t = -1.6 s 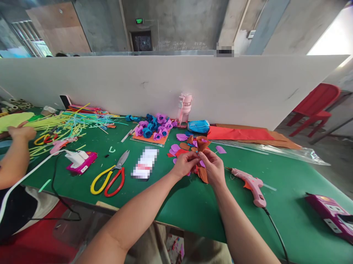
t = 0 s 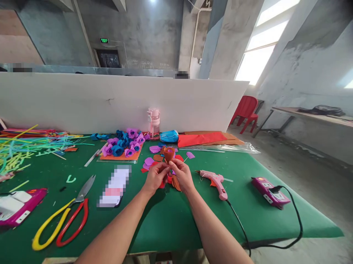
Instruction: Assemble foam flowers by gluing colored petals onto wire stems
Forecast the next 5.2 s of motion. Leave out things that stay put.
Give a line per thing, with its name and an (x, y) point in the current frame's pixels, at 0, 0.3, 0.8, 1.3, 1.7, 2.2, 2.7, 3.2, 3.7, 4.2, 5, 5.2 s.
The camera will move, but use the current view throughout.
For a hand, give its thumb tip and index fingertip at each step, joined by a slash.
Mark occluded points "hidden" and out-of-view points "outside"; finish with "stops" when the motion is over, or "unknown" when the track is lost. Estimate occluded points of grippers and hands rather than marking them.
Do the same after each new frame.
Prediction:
orange-brown flower with purple center: (169, 154) (168, 157) (165, 155) (169, 157) (166, 157) (167, 160) (168, 161) stops
left hand: (171, 167)/(170, 169) (167, 166)/(169, 165) (168, 165)/(168, 168) (171, 169)/(171, 173) (167, 163)/(166, 161) (160, 162)/(162, 160) (161, 163)/(162, 161) (163, 164)/(163, 166) stops
right hand: (170, 162)/(167, 162) (166, 168)/(165, 162) (172, 161)/(168, 157) (171, 163)/(167, 164) (178, 159)/(170, 154) (176, 159)/(170, 157) (176, 158)/(170, 164) (176, 158)/(172, 165) (172, 161)/(168, 160) (173, 161)/(169, 160) (171, 163)/(169, 162) (171, 164)/(169, 163)

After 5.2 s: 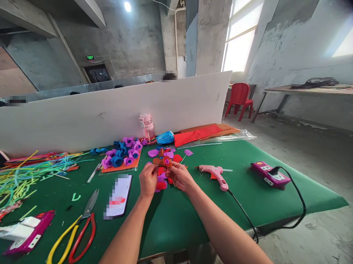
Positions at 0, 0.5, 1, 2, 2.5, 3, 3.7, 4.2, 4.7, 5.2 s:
orange-brown flower with purple center: (166, 162) (166, 161) (165, 161) (159, 164) (161, 162) (158, 164) (162, 160) (161, 165) (162, 167) (163, 168)
left hand: (158, 167)/(161, 169) (157, 167)/(160, 169) (158, 167)/(160, 169) (158, 166)/(159, 168) (159, 167)/(160, 168) (160, 167)/(160, 166) (165, 171)/(168, 172) (164, 170)/(163, 168) (158, 167)/(159, 163) (160, 168)/(161, 164)
right hand: (166, 166)/(166, 165) (167, 164)/(167, 168) (166, 165)/(166, 168) (167, 163)/(168, 168) (166, 167)/(169, 168) (169, 161)/(168, 167) (163, 172)/(160, 166) (161, 175)/(161, 163) (167, 162)/(163, 161) (168, 162)/(164, 164)

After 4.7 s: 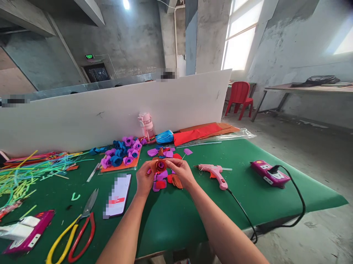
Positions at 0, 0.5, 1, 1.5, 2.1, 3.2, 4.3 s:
right hand: (166, 162)/(162, 160) (166, 161)/(162, 163) (166, 162)/(163, 164) (166, 161)/(166, 166) (167, 163)/(168, 166) (167, 163)/(168, 164) (167, 164)/(169, 163)

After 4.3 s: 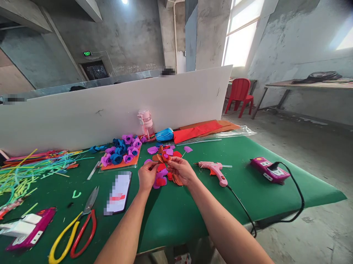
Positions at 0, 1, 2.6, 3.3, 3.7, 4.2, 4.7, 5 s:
right hand: (167, 161)/(169, 161) (165, 163)/(170, 162) (168, 160)/(171, 159) (169, 157)/(170, 160) (169, 158)/(170, 161) (170, 157)/(171, 161) stops

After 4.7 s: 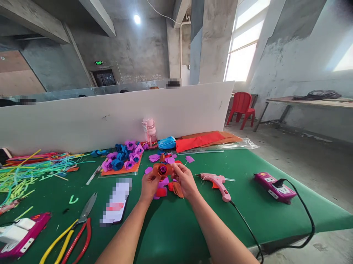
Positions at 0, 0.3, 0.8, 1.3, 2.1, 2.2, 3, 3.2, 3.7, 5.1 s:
left hand: (164, 173)/(164, 171) (163, 172)/(164, 171) (166, 175)/(165, 172) (162, 173)/(163, 172) (162, 173)/(162, 172) (162, 173)/(162, 171) (161, 174)/(161, 173) (158, 173)/(159, 173) (157, 172)/(159, 172) (161, 174)/(162, 168)
right hand: (173, 164)/(171, 168) (174, 165)/(172, 169) (163, 175)/(162, 169) (164, 173)/(165, 166) (161, 177)/(162, 171) (162, 176)/(163, 170) (170, 167)/(169, 171) (175, 165)/(175, 169) (169, 168)/(168, 171) (170, 167)/(168, 171)

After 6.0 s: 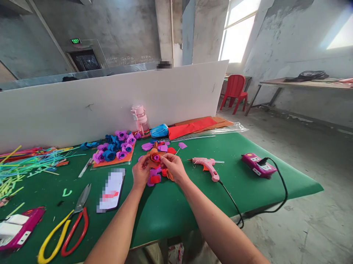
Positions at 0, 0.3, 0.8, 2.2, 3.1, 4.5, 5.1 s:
orange-brown flower with purple center: (156, 158) (155, 157) (154, 157) (157, 160) (149, 161) (154, 159) (151, 159)
right hand: (159, 156)/(161, 161) (159, 157)/(160, 158) (161, 157)/(161, 162) (163, 154)/(164, 160) (155, 165)/(154, 157) (161, 154)/(161, 158) (160, 155)/(160, 159)

